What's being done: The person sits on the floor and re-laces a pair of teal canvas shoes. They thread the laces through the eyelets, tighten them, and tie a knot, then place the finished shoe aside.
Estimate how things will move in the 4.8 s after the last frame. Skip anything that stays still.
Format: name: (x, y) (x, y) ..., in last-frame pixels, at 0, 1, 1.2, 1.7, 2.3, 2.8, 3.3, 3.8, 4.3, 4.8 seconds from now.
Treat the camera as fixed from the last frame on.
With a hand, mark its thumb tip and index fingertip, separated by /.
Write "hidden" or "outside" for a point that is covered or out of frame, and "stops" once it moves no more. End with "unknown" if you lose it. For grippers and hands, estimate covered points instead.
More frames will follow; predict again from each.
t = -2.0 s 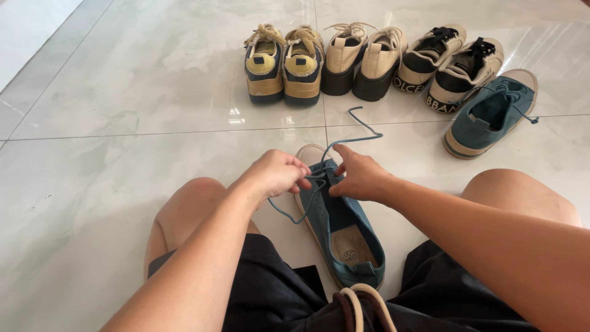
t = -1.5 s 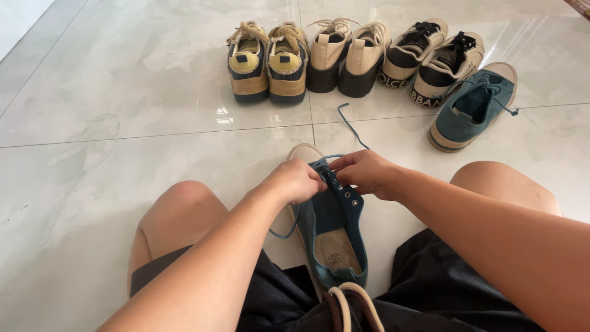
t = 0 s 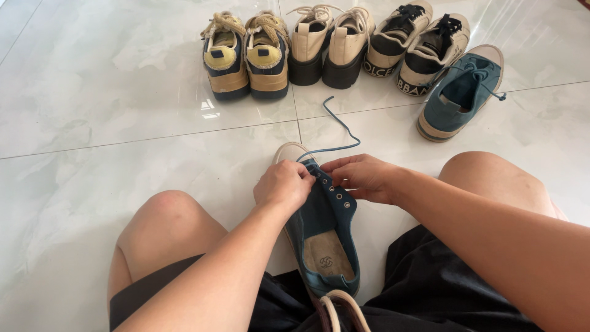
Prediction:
teal shoelace: (310, 163) (311, 161) (316, 161) (319, 171) (320, 169) (311, 167) (322, 173) (330, 184) (330, 185) (301, 185)
left hand: (312, 179)/(309, 182) (317, 176)/(317, 175) (319, 183)/(321, 176) (311, 208)/(282, 169) (295, 210)/(276, 177) (308, 195)/(290, 170) (315, 188)/(314, 185) (315, 141)/(300, 137) (306, 137)/(306, 141) (292, 205)/(289, 195)
right hand: (333, 180)/(320, 172) (326, 168)/(323, 173) (329, 169)/(327, 173) (356, 146)/(356, 154) (384, 173)/(396, 160) (331, 142)/(334, 151) (371, 99)/(363, 107) (329, 128)/(327, 149) (309, 140)/(301, 150) (307, 188)/(308, 186)

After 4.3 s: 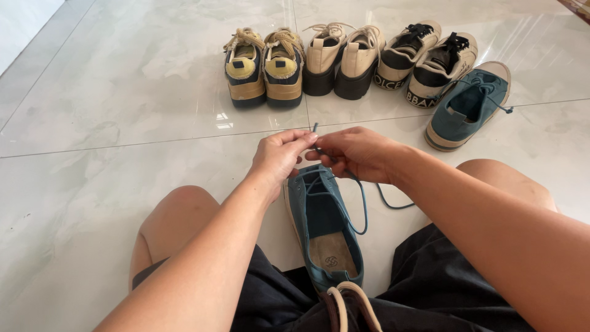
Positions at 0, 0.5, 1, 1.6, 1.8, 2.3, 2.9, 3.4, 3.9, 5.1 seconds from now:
teal shoelace: (336, 182) (308, 182) (303, 182) (302, 182) (302, 183) (300, 182) (301, 184) (303, 182) (326, 178) (334, 175)
left hand: (314, 135)/(314, 140) (299, 200)/(297, 192) (298, 201)/(295, 190) (295, 200)/(296, 188) (295, 200)/(296, 188) (295, 184)/(298, 187) (123, 128)/(133, 128) (272, 155)/(275, 149) (316, 184)/(321, 187) (307, 191)/(308, 168)
right hand: (318, 138)/(309, 148) (314, 184)/(315, 183) (310, 189)/(310, 187) (306, 188)/(304, 190) (306, 189)/(305, 190) (304, 191)/(305, 187) (333, 195)/(350, 160) (335, 193)/(336, 187) (340, 190)/(333, 184) (405, 133)/(399, 130)

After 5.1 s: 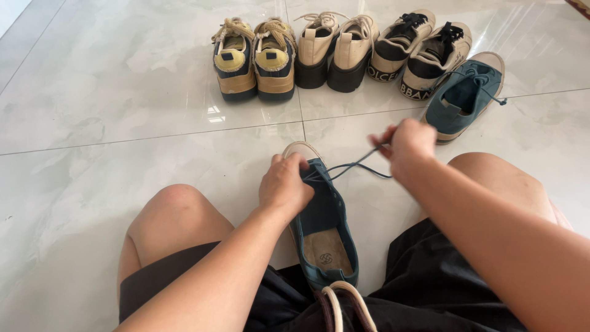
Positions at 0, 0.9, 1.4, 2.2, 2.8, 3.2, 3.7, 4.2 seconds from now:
teal shoelace: (330, 173) (330, 177) (330, 174) (330, 177) (328, 180) (304, 183) stops
left hand: (302, 190)/(303, 167) (296, 200)/(279, 175) (311, 205)/(289, 189) (293, 138)/(297, 148) (311, 200)/(290, 196) (295, 203)/(298, 200) (295, 197)/(301, 200) (290, 201)/(298, 192)
right hand: (402, 130)/(396, 127) (372, 187)/(378, 199) (362, 130)/(358, 132) (317, 128)/(315, 125) (313, 162)/(317, 165) (309, 191)/(318, 190) (305, 193)/(309, 191) (306, 194)/(305, 193)

